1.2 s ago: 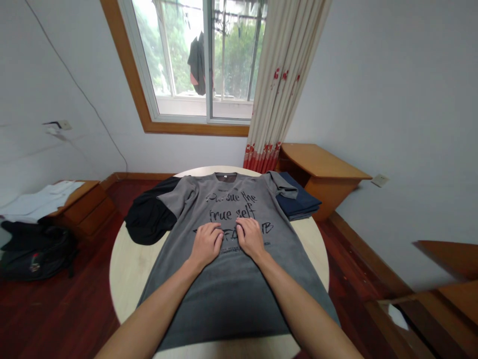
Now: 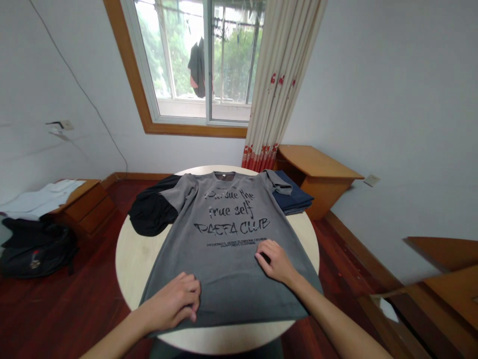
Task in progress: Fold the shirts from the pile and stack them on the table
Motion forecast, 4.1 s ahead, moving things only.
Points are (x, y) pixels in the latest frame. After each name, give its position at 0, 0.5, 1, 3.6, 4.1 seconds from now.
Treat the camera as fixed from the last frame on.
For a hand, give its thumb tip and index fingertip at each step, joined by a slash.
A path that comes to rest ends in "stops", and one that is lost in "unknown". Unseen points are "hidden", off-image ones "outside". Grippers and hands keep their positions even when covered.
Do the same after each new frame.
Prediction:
left hand: (203, 313)/(193, 317) (214, 273)/(209, 274) (208, 213)/(206, 204) (153, 176)/(152, 175) (180, 181)/(173, 180)
right hand: (257, 254)/(258, 257) (248, 254)/(245, 249) (244, 210)/(246, 201) (240, 210)/(237, 209) (241, 210)/(237, 209)

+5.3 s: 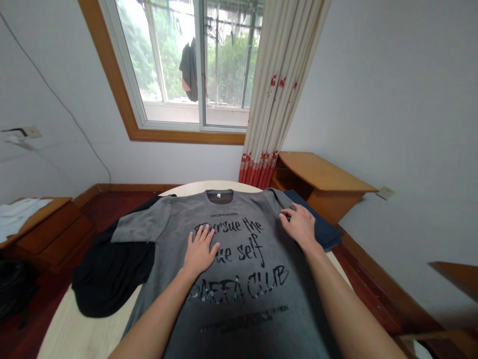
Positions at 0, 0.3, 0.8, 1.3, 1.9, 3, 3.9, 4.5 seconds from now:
left hand: (217, 243)/(214, 230) (217, 243)/(215, 231) (217, 242)/(214, 231) (217, 241)/(215, 231) (217, 241)/(215, 230) (174, 332)/(181, 301) (207, 315)/(207, 288) (182, 302)/(178, 275)
right hand: (280, 216)/(280, 214) (293, 199)/(294, 199) (272, 200)/(276, 194) (241, 206)/(244, 198) (234, 203)/(239, 197) (260, 277)/(257, 260) (236, 290)/(234, 267) (278, 286)/(280, 263)

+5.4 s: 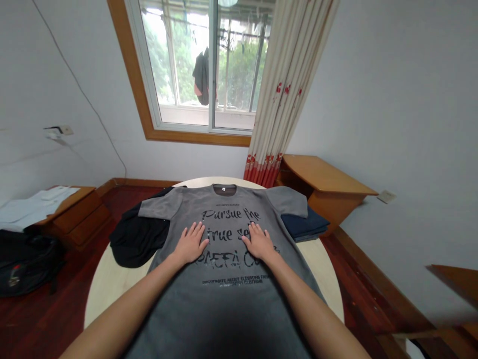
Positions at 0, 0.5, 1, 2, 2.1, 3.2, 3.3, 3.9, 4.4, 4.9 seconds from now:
gray printed T-shirt: (230, 269) (230, 266) (230, 262) (228, 264) (228, 263) (232, 260) (232, 260) (232, 260) (234, 263) (231, 258)
right hand: (242, 234)/(246, 224) (238, 230)/(238, 222) (239, 230)/(239, 222) (239, 230)/(239, 221) (239, 230)/(239, 222) (238, 230)/(238, 222) (239, 230)/(239, 222) (277, 203)/(278, 201) (296, 203)/(299, 206) (266, 200)/(263, 188)

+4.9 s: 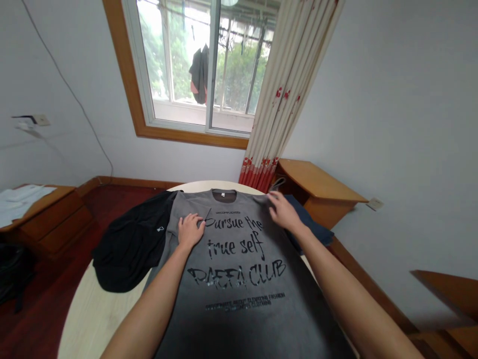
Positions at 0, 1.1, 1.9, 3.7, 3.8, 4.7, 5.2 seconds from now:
gray printed T-shirt: (236, 276) (236, 269) (236, 267) (236, 311) (242, 314) (260, 307) (257, 314)
right hand: (272, 210)/(268, 197) (269, 197)/(274, 195) (268, 191)/(272, 192) (250, 264)/(250, 250) (250, 264)/(251, 251) (233, 317)/(224, 296) outside

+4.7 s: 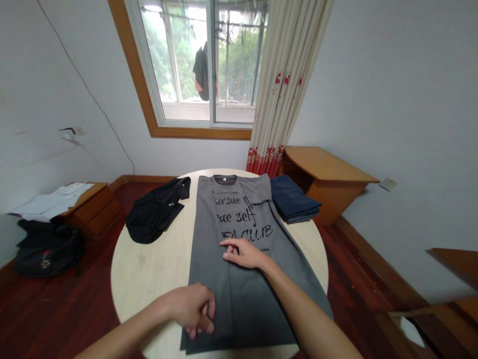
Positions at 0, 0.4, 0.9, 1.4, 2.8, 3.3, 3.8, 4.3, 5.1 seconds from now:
gray printed T-shirt: (243, 249) (239, 252) (237, 255) (241, 251) hidden (243, 234) (244, 236) (242, 237) (228, 234)
left hand: (213, 343)/(209, 325) outside/(200, 332) (187, 346)/(195, 338) (207, 258)/(205, 263) unknown
right hand: (224, 257)/(218, 246) (218, 306)/(214, 293) (222, 317)/(224, 308) (222, 269)/(222, 272) (226, 254)/(219, 253) (227, 256)/(220, 253) (227, 256)/(221, 251) (223, 255)/(216, 251) (219, 253)/(214, 249)

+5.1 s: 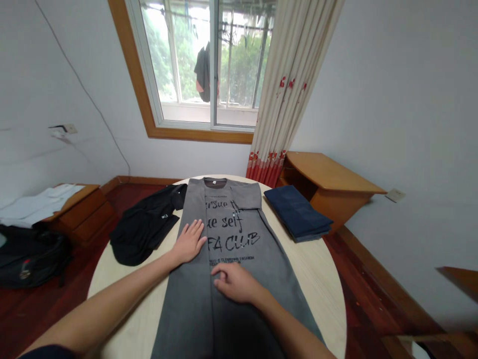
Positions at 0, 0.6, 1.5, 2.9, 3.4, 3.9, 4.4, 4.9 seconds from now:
gray printed T-shirt: (228, 256) (230, 258) (224, 257) (218, 250) stops
left hand: (205, 237)/(205, 225) outside/(214, 353) (260, 317)/(273, 296) unknown
right hand: (218, 281)/(211, 275) (274, 253)/(275, 248) (267, 259)/(261, 254) (221, 203)/(222, 196) (223, 191)/(227, 186) (224, 201)/(226, 195) (233, 323)/(225, 282) (264, 270)/(251, 255)

